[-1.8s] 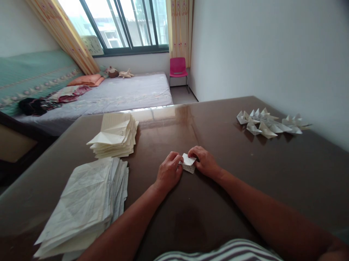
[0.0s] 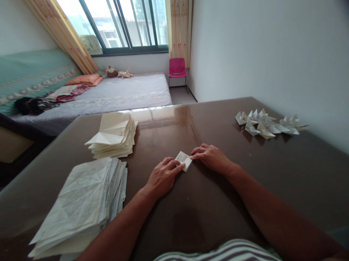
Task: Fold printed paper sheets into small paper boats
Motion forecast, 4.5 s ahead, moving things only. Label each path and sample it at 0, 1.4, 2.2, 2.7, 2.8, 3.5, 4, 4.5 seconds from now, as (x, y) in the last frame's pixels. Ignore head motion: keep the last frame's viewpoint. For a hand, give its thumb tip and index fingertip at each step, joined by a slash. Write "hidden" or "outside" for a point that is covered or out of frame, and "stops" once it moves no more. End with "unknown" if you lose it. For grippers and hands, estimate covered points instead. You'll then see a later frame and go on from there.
left hand: (177, 171)/(187, 166) (184, 177)/(187, 171) (184, 176)/(187, 172) (182, 175)/(188, 171) (182, 175)/(187, 171) (182, 175)/(186, 169) (182, 174)/(185, 171) (179, 169)/(181, 164)
right hand: (197, 158)/(190, 160) (184, 179)/(178, 158) (187, 178)/(179, 162) (190, 181)/(185, 162) (191, 182)/(186, 164) (185, 181)/(179, 162) (186, 175)/(180, 159) (188, 170)/(185, 159)

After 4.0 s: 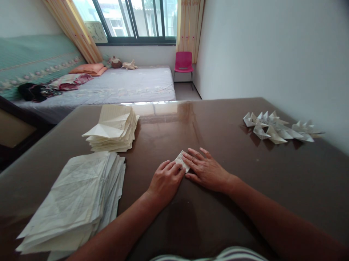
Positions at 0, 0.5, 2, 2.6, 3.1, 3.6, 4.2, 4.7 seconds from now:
left hand: (183, 175)/(186, 171) (180, 169)/(182, 164) (178, 160)/(179, 156) (179, 160)/(180, 158) (183, 169)/(189, 162) (182, 169)/(190, 160) (183, 170)/(189, 161) (179, 169)/(182, 164)
right hand: (187, 176)/(181, 158) (190, 171)/(187, 159) (190, 158)/(189, 158) (189, 157)/(189, 157) (190, 158)/(191, 157) (195, 160)/(194, 160) (193, 159)/(195, 160) (190, 166)/(184, 162)

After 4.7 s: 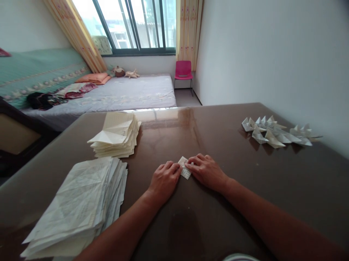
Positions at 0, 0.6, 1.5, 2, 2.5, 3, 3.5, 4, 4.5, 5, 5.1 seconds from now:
left hand: (180, 174)/(183, 169) (175, 174)/(178, 171) (180, 173)/(186, 168) (180, 171)/(183, 169) (181, 173)/(181, 173) (177, 167)/(177, 170) (178, 168)/(175, 172) (182, 170)/(183, 169) (181, 179)/(184, 170) (176, 178)/(178, 174) (177, 179)/(179, 174)
right hand: (191, 171)/(184, 167) (190, 166)/(189, 162) (190, 175)/(185, 169) (191, 167)/(189, 168) (192, 167)/(190, 168) (189, 162)/(192, 165) (189, 164)/(194, 167) (188, 164)/(193, 164) (191, 176)/(185, 169) (198, 175)/(194, 170) (198, 174)/(193, 171)

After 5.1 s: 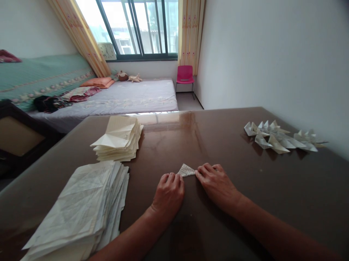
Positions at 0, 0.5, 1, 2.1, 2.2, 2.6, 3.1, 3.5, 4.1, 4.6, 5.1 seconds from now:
left hand: (179, 184)/(181, 178) (181, 182)/(184, 175) (180, 182)/(183, 175) (181, 178)/(184, 173) (182, 178)/(186, 173) (183, 177)/(183, 163) (185, 178)/(185, 166) (186, 179)/(188, 168) (187, 183)/(191, 171) (187, 184)/(193, 173) (186, 181)/(193, 169)
right hand: (200, 179)/(196, 176) (195, 180)/(190, 173) (197, 174)/(195, 173) (193, 173)/(189, 165) (192, 174)/(190, 171) (196, 165)/(195, 169) (193, 169)/(191, 167) (192, 172)/(193, 170) (189, 182)/(186, 169) (190, 185)/(185, 171) (191, 179)/(187, 169)

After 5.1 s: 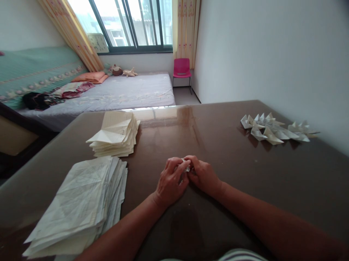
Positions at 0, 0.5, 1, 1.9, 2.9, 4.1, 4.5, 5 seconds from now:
small folded printed paper: (186, 166) (184, 167) (184, 167) (184, 167) (184, 166) (184, 165) (184, 165) (189, 172)
left hand: (184, 173)/(190, 161) (181, 172)/(181, 164) (180, 170)/(182, 167) (181, 168)/(184, 168) (182, 179)/(186, 170) (183, 181)/(186, 172) (182, 180)/(186, 171) (184, 177)/(189, 176)
right hand: (189, 172)/(184, 162) (189, 170)/(186, 164) (191, 169)/(187, 163) (191, 167)/(187, 167) (192, 169)/(183, 163) (192, 179)/(188, 172) (191, 176)/(186, 172) (189, 168)/(188, 162)

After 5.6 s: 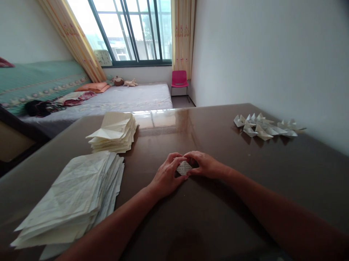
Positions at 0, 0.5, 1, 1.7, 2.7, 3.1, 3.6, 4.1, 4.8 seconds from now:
small folded printed paper: (184, 167) (184, 159) (182, 161) (183, 161) (180, 154) (184, 153) (182, 158) (184, 159) (183, 161)
left hand: (186, 177)/(188, 161) (180, 161)/(184, 155) (180, 162)/(182, 161) (179, 162)/(182, 160) (171, 152)/(169, 152) (168, 155)/(168, 150) (177, 164)/(177, 165) (179, 165)/(179, 166) (180, 164)/(174, 169)
right hand: (188, 175)/(184, 162) (186, 160)/(182, 159) (186, 162)/(182, 163) (187, 161)/(186, 162) (191, 156)/(193, 155) (194, 156)/(195, 155) (193, 160)/(190, 158) (189, 167)/(182, 154) (188, 162)/(190, 164)

